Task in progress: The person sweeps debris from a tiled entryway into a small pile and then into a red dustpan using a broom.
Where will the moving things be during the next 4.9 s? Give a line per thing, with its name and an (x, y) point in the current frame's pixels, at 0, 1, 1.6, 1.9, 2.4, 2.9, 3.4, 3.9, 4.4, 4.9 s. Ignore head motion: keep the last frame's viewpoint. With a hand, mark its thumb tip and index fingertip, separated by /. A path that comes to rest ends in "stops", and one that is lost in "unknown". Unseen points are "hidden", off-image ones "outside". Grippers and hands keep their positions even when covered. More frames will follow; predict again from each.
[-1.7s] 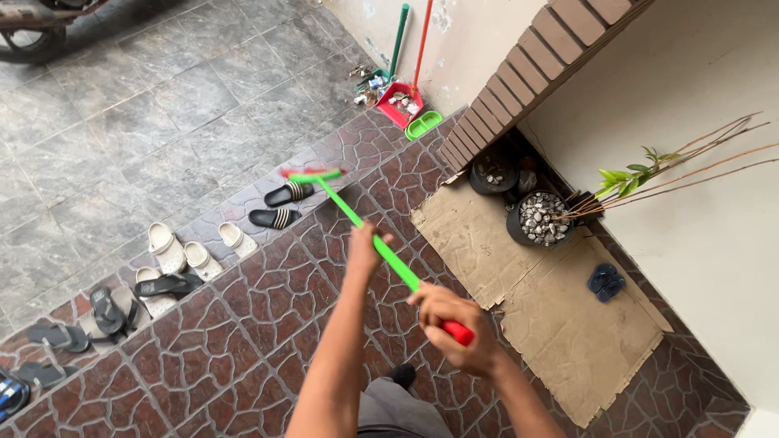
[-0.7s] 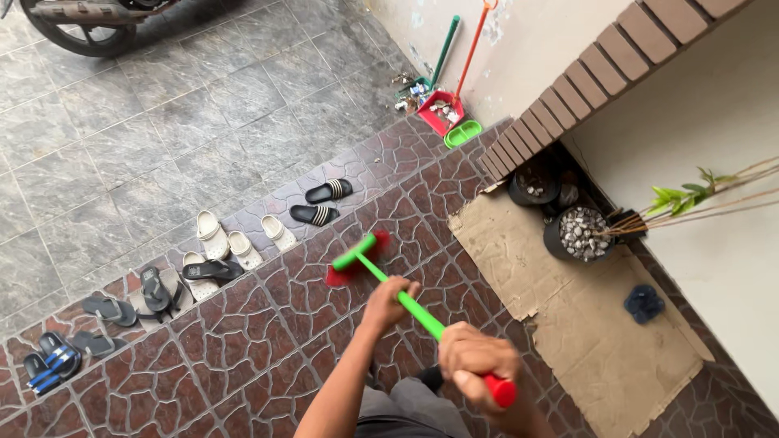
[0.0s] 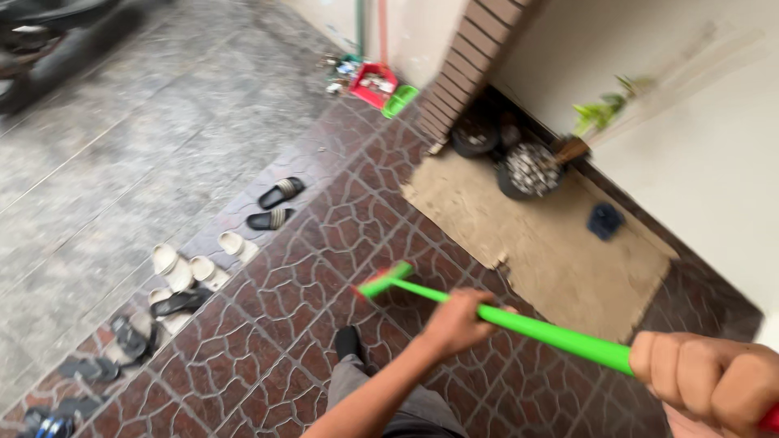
green broom with red bristles: (493, 315) (494, 247) (359, 130) (365, 160) (408, 217) (434, 120) (393, 62) (345, 83) (326, 91) (333, 58)
black slide sandal with white stripes: (281, 192) (281, 192) (281, 192) (281, 192) (281, 192) (281, 192) (281, 192) (281, 192) (282, 156) (296, 149)
left hand: (512, 315)/(495, 314) (492, 264)/(495, 259) (368, 145)/(354, 152) (373, 178)/(365, 190) (404, 233)/(398, 230) (429, 125)/(428, 128) (407, 81)/(399, 85) (354, 104)/(353, 108) (336, 116)/(333, 121) (343, 82)/(339, 88)
right hand: (722, 396)/(720, 412) (631, 317)/(621, 321) (458, 111)/(461, 137) (474, 24)/(473, 67) (426, 121)/(447, 140) (509, 121)/(511, 112) outside/(484, 14) (381, 27)/(388, 40) (352, 36)/(366, 43) outside/(378, 5)

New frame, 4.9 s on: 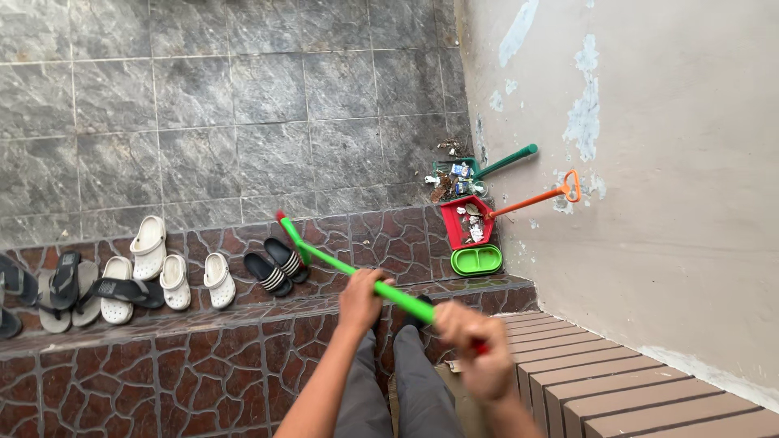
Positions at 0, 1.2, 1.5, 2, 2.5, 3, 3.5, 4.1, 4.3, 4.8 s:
green broom with red bristles: (383, 290) (489, 276) (479, 280) (444, 285) (504, 282) (453, 288) (494, 269) (489, 280) (496, 274) (527, 283)
left hand: (392, 282)/(383, 282) (494, 280)/(491, 279) (479, 284)/(473, 278) (440, 283)/(443, 282) (503, 287)/(498, 283) (452, 288)/(452, 290) (494, 268)/(496, 266) (487, 283)/(488, 278) (494, 274)/(498, 268) (530, 284)/(527, 280)
right hand: (479, 320)/(474, 349) (561, 323)/(572, 343) (611, 301)/(601, 334) (503, 311)/(515, 328) (607, 333)/(609, 363) (533, 295)/(543, 317) (543, 325)/(547, 335) (585, 300)/(587, 330) (563, 323)/(569, 343) (612, 359)/(612, 384)

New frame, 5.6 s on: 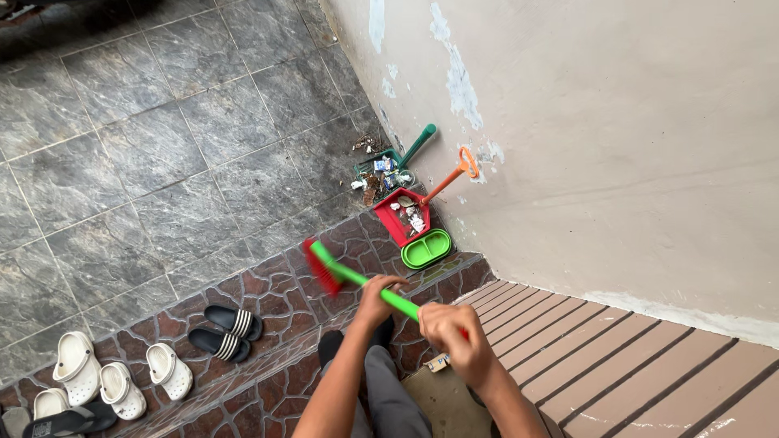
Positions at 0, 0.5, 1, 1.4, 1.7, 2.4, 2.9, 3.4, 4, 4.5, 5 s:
green broom with red bristles: (388, 296) (417, 287) (395, 295) (405, 274) (436, 270) (435, 267) (413, 273) (479, 337) outside outside outside
left hand: (399, 288)/(404, 283) (435, 280)/(429, 276) (410, 282)/(409, 288) (418, 259)/(419, 260) (448, 257)/(443, 261) (447, 257)/(441, 260) (423, 260)/(419, 260) (506, 321)/(486, 328) (538, 431)/(514, 424) outside outside
right hand: (435, 328)/(453, 343) (482, 375)/(498, 389) (445, 305)/(470, 323) (437, 329)/(453, 333) (509, 305)/(528, 323) (503, 320)/(522, 335) (439, 332)/(459, 341) outside outside unknown

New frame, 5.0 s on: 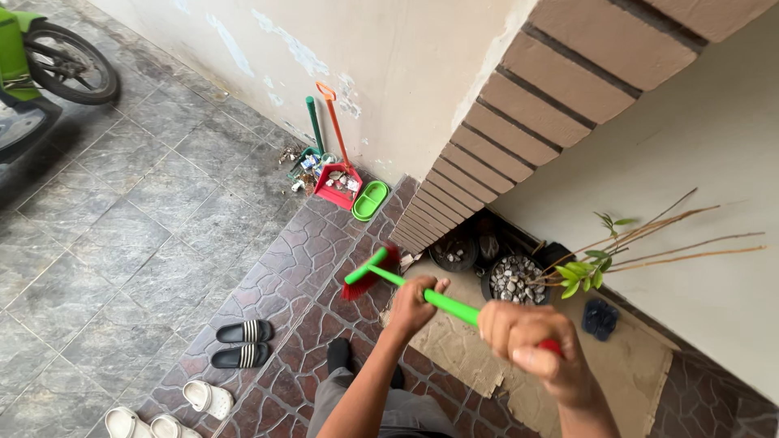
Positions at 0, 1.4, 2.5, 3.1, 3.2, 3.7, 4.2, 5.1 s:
green broom with red bristles: (431, 296) (396, 269) outside (315, 428) outside outside outside outside
left hand: (449, 283)/(429, 298) (418, 259)/(406, 268) (537, 432)/outside (337, 387)/(325, 392) (353, 405)/(338, 412) outside outside (338, 408)/(330, 410)
right hand: (518, 357)/(531, 366) (496, 300)/(503, 321) outside outside outside outside outside outside

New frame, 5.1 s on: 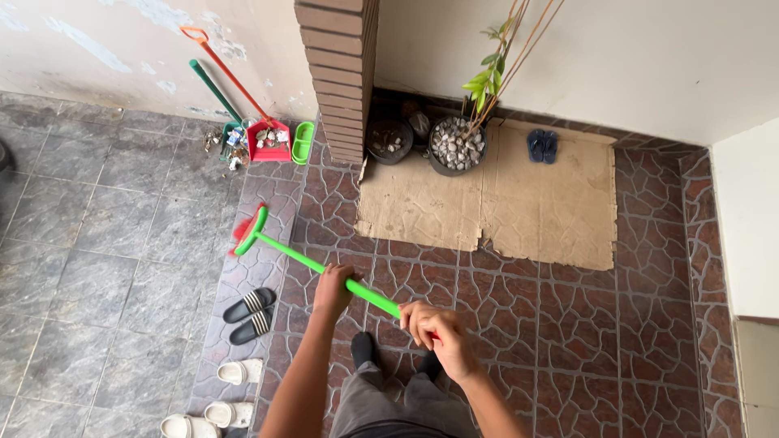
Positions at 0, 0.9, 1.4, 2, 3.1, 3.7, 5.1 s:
green broom with red bristles: (354, 287) (623, 398) (622, 400) (460, 306) (642, 432) outside outside
left hand: (359, 275)/(353, 279) (638, 407)/(630, 396) (630, 407)/(618, 397) (457, 308)/(467, 301) outside/(649, 430) outside/(605, 432) (463, 424)/(460, 415)
right hand: (427, 320)/(437, 343) outside outside (603, 364)/(606, 373) outside outside outside

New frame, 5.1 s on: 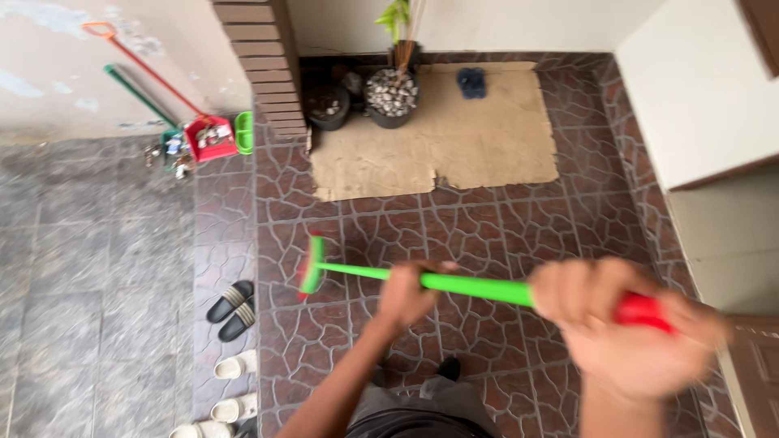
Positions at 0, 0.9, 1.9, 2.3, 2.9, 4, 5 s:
green broom with red bristles: (430, 281) (642, 318) (505, 301) (414, 289) (456, 280) (553, 289) (443, 299)
left hand: (455, 272)/(452, 272) (628, 330)/(636, 322) (511, 299)/(502, 301) (417, 287)/(416, 281) (456, 265)/(447, 274) (556, 285)/(553, 282) (450, 290)/(448, 277)
right hand: (673, 297)/(624, 329) (767, 389)/outside (673, 328)/(663, 342) (522, 301)/(522, 317) (654, 254)/(626, 297) (746, 300)/(721, 314) (625, 309)/(601, 349)

